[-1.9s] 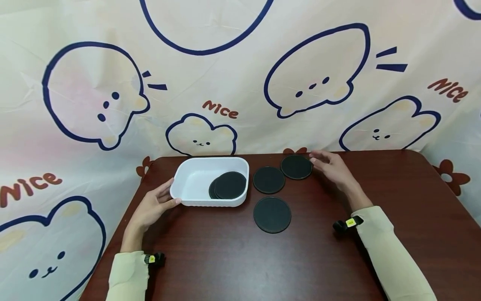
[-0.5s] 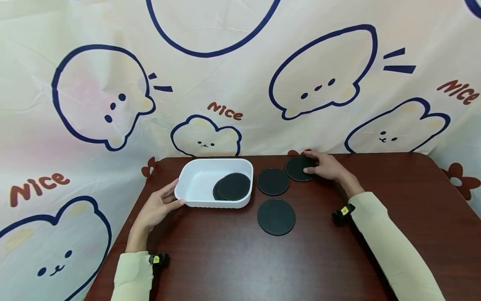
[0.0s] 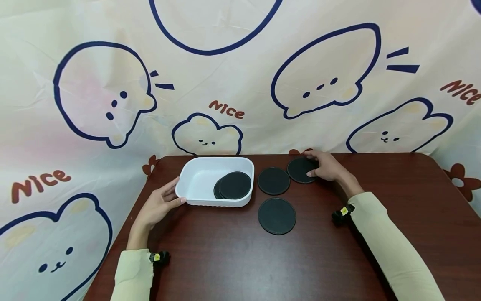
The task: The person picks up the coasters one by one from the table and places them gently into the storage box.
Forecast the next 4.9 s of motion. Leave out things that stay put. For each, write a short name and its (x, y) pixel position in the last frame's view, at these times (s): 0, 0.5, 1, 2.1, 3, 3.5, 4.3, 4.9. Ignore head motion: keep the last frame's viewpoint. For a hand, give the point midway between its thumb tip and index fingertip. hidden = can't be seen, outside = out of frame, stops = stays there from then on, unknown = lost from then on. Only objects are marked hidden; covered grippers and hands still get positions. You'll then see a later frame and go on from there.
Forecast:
round black coaster: (303, 170) (303, 171) (309, 170) (318, 173) (318, 183) (316, 187) (305, 184) (294, 183)
right hand: (300, 163) (297, 166) (306, 162) (325, 163) (327, 174) (325, 179) (315, 176) (304, 175)

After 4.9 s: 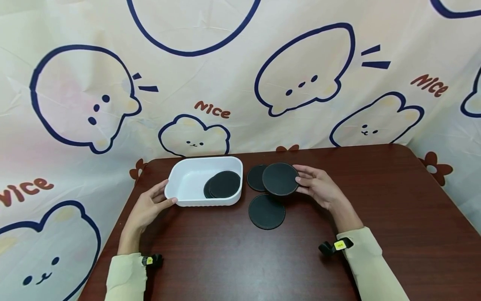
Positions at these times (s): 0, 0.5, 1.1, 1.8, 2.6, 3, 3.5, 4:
round black coaster: (281, 179) (269, 178) (259, 178) (241, 180) (227, 176) (225, 177) stops
right hand: (290, 171) (278, 170) (268, 170) (251, 172) (235, 167) (231, 167) (228, 167) (226, 169)

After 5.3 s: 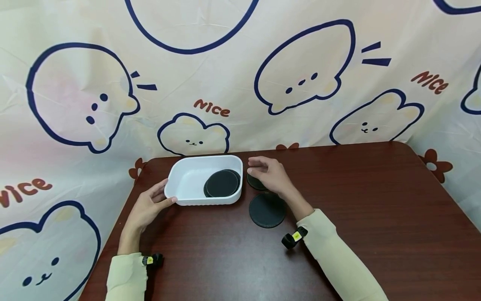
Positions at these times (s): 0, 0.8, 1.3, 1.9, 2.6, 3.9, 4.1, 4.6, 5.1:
round black coaster: (268, 210) (268, 210) (268, 210) (268, 210) (267, 210) (271, 210) (273, 208) (278, 194) (284, 177)
right hand: (244, 165) (258, 174) (265, 183) (268, 196) (265, 206) (271, 199) (273, 197) (281, 185) (288, 170)

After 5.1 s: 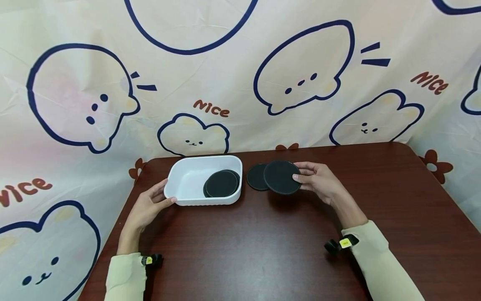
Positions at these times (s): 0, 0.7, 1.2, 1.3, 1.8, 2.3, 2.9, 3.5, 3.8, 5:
round black coaster: (283, 177) (269, 174) (254, 174) (251, 174) (237, 175) (229, 176) (221, 176) (221, 177) (222, 177) (222, 184)
right hand: (288, 171) (277, 168) (262, 168) (260, 168) (246, 169) (238, 170) (229, 169) (227, 169) (226, 169) (240, 169)

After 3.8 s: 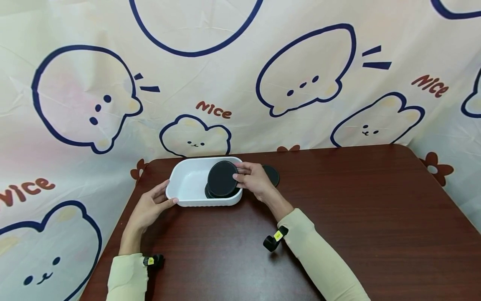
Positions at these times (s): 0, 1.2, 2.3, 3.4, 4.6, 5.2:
round black coaster: (271, 175) (271, 175) (271, 175) (271, 175) (261, 175) (267, 174)
right hand: (228, 170) (242, 170) (272, 172) (270, 161) (258, 171) (264, 171)

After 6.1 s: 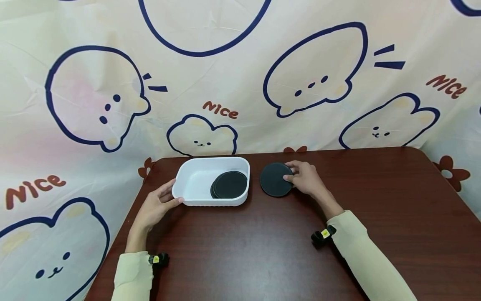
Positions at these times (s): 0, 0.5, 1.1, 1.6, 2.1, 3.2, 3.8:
round black coaster: (277, 179) (280, 178) (283, 179) (283, 183) (280, 185) (263, 180) (248, 178)
right hand: (279, 171) (286, 170) (291, 173) (290, 177) (288, 178) (271, 174) (256, 171)

